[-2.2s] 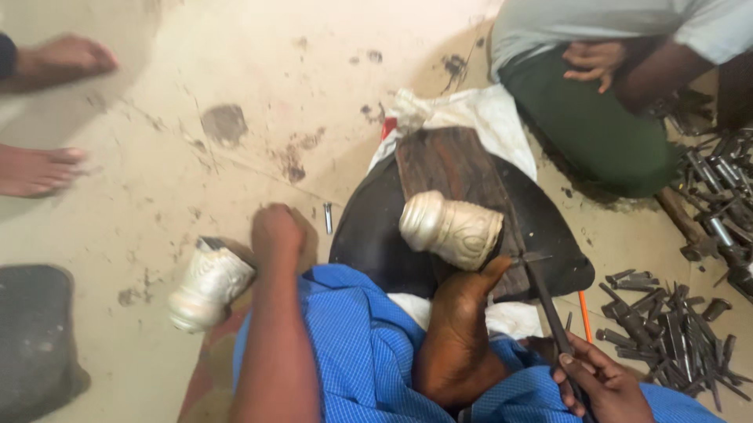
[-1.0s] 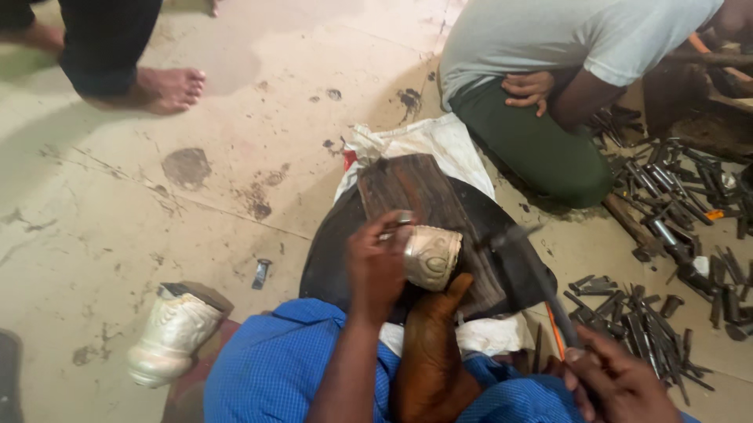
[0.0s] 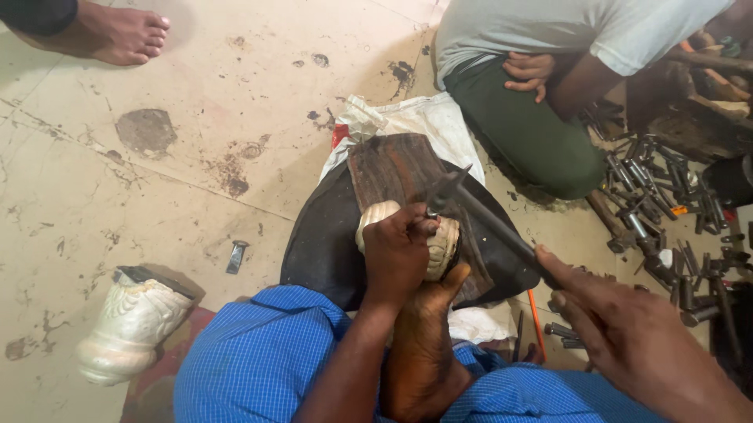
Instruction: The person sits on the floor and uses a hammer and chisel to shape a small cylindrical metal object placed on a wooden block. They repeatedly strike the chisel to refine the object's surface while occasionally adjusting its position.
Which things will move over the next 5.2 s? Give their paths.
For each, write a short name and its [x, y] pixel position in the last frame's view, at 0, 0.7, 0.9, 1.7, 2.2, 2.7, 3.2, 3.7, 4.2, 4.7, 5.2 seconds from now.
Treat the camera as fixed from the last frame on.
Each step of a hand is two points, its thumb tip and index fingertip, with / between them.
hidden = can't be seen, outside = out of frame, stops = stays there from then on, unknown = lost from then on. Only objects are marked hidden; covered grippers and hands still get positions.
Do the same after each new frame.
dark-handled hammer: [494, 226] [509, 236] [588, 215] [572, 243] [552, 228] [546, 233] [542, 255] [603, 255] [528, 270] [525, 288] [621, 266]
slim steel punch: [429, 215] [437, 218] [439, 218] [442, 219] [446, 220] [449, 223] [455, 221] [458, 223] [460, 228] [464, 229] [408, 186]
left hand: [430, 219]/[432, 210] [430, 222]/[438, 212] [430, 222]/[439, 211] [435, 223]/[443, 209] [439, 223]/[446, 212] [435, 230]/[452, 214] [435, 225]/[455, 211] [438, 226]/[459, 212] [440, 235]/[464, 217] [452, 237]/[467, 220] [415, 191]/[421, 179]
right hand: [569, 302]/[551, 239] [588, 340]/[574, 285] [603, 327]/[598, 269] [602, 344]/[610, 293] [587, 338]/[587, 310] [583, 343]/[593, 305] [562, 338]/[578, 299] [593, 343]/[620, 306] [542, 349]/[556, 314] [544, 359]/[565, 324] [579, 346]/[607, 312]

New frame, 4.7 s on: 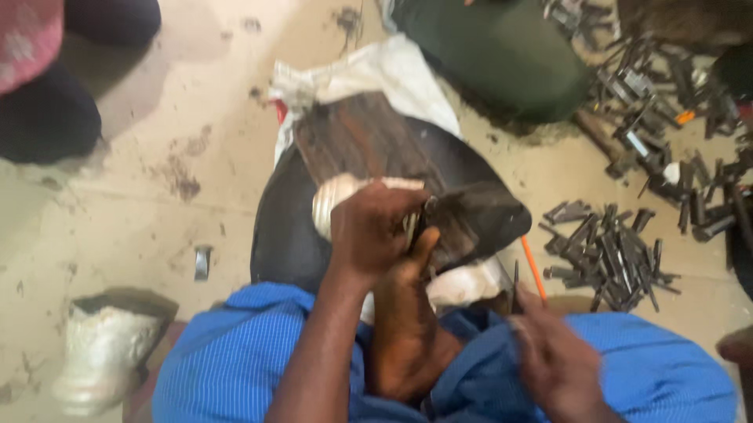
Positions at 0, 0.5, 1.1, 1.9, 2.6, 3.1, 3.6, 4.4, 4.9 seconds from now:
embossed silver cylindrical piece: [368, 211] [368, 211] [368, 211] [368, 211] [368, 211] [368, 211] [368, 211] [364, 208] [354, 199]
dark-handled hammer: [500, 258] [594, 226] [704, 299] [697, 344] [683, 283] [490, 235] [484, 247] [496, 305] [496, 305]
slim steel punch: [427, 204] [355, 170] [396, 189] [407, 196] [413, 199] [418, 202] [414, 200] [307, 213] [269, 182]
left hand: [413, 218]/[425, 197] [363, 176]/[366, 162] [389, 194]/[389, 180] [393, 206]/[401, 182] [394, 216]/[408, 189] [394, 214]/[412, 191] [399, 208]/[408, 187] [308, 218]/[304, 190] [273, 188]/[271, 163]
right hand: [530, 327]/[547, 289] [561, 315]/[589, 273] [618, 300]/[649, 252] [681, 318]/[635, 330] [583, 314]/[597, 296] [515, 316]/[523, 278] [517, 316]/[531, 279] [396, 227]/[384, 179] [375, 218]/[385, 207]

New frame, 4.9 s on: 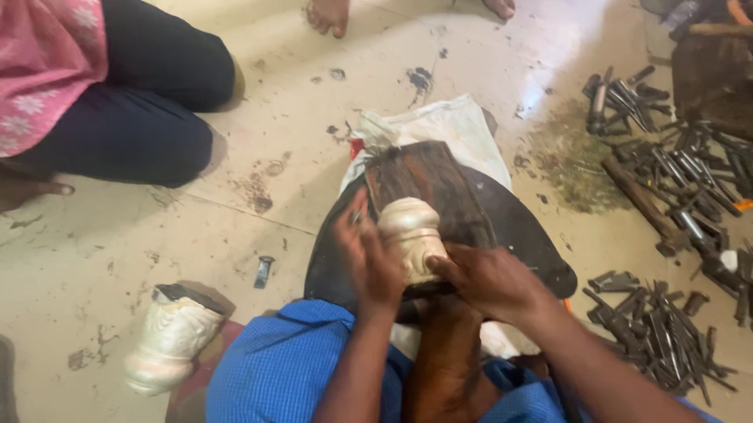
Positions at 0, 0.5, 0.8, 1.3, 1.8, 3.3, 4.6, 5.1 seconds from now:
embossed silver cylindrical piece: [414, 241] [444, 248] [468, 244] [480, 259] [470, 263] stops
dark-handled hammer: [558, 382] [558, 382] [558, 382] [558, 382] [562, 324] [626, 298] [736, 273] [625, 294]
slim steel punch: [356, 217] [380, 239] [413, 168] [428, 181] hidden hidden hidden hidden
short flat steel chisel: [264, 271] [264, 271] [264, 271] [264, 271] hidden [522, 238] [536, 237] [546, 241]
left hand: [362, 223]/[358, 201] [391, 243]/[392, 230] [416, 175]/[407, 158] [434, 187]/[429, 174] [280, 270]/[271, 262] [492, 243]/[505, 218] [495, 239]/[516, 207] [502, 245]/[528, 214]
right hand: [437, 263]/[444, 253] [425, 232]/[424, 206] [478, 217]/[497, 198] [493, 255]/[517, 243] [531, 324]/[538, 296] [615, 383]/[614, 337] [657, 365]/[664, 334] [619, 388]/[626, 348]

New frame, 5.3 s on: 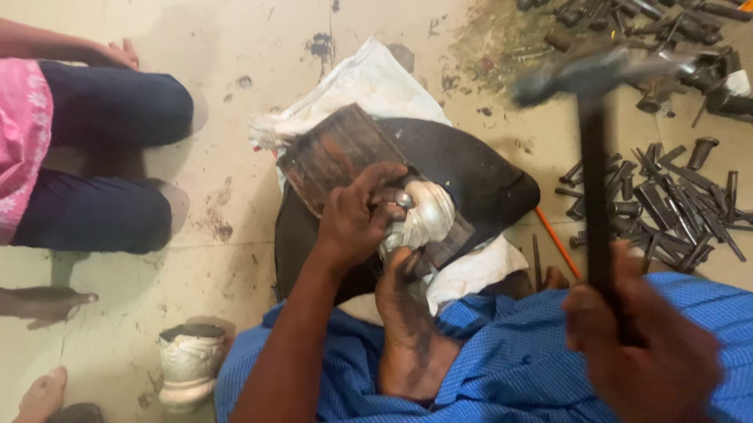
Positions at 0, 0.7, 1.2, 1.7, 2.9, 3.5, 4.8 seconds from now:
dark-handled hammer: [595, 176] [546, 233] [627, 172] [581, 194] [737, 289] [736, 296] [541, 233]
short flat steel chisel: [402, 201] [396, 190] [415, 203] [415, 198] [425, 207] [429, 209] [433, 208]
left hand: [391, 206]/[401, 170] [391, 204]/[394, 158] [407, 214]/[409, 162] [404, 204]/[409, 156] [416, 219]/[422, 173] [414, 218]/[423, 176] [422, 220]/[429, 184]
right hand: [561, 289]/[568, 243] [552, 321]/[566, 272] [640, 296]/[629, 290] [592, 310]/[605, 258] [627, 309]/[602, 320] [640, 293]/[613, 298] [548, 320]/[563, 279]

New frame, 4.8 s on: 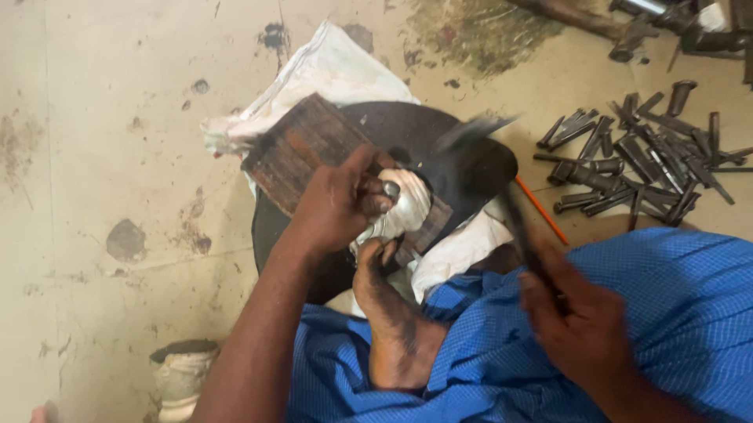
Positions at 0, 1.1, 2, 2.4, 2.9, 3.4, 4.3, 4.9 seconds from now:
dark-handled hammer: [508, 200] [465, 236] [595, 195] [507, 226] [498, 181] [500, 157] [440, 168] [433, 180]
short flat steel chisel: [389, 190] [395, 198] [277, 197] [330, 200] [339, 206] [344, 203] [347, 194] [360, 193]
left hand: [387, 203]/[388, 166] [388, 207]/[394, 172] [285, 210]/[280, 178] [334, 211]/[336, 186] [340, 213]/[332, 183] [334, 211]/[333, 177] [339, 201]/[337, 161] [351, 204]/[355, 164]
right hand: [527, 286]/[537, 243] [492, 316]/[494, 264] [567, 269]/[567, 240] [535, 300]/[530, 255] [552, 278]/[547, 226] [500, 261]/[506, 201] [481, 247]/[473, 195] [482, 262]/[476, 208]

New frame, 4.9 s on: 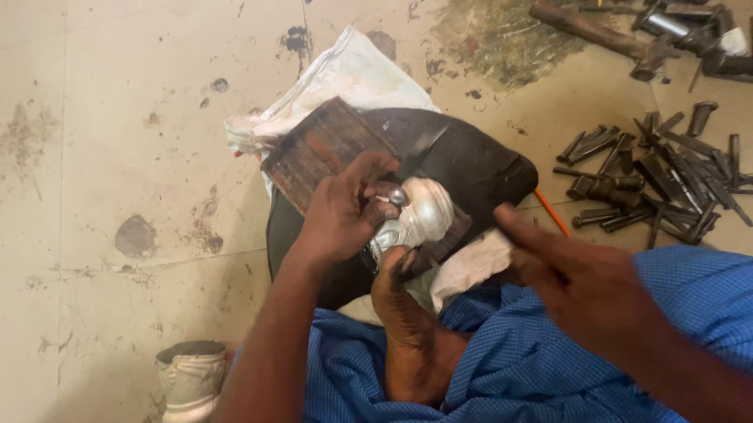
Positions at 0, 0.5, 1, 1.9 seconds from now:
dark-handled hammer: [471, 188] [479, 219] [588, 168] [531, 212]
short flat steel chisel: [397, 197] [400, 198] [411, 204] [419, 211]
left hand: [386, 208]/[394, 168] [395, 210]/[399, 170] [393, 210]/[409, 176] [410, 216]/[416, 179]
right hand: [517, 271]/[513, 217] [540, 272]/[542, 219] [562, 270]/[568, 228] [543, 291]/[553, 244]

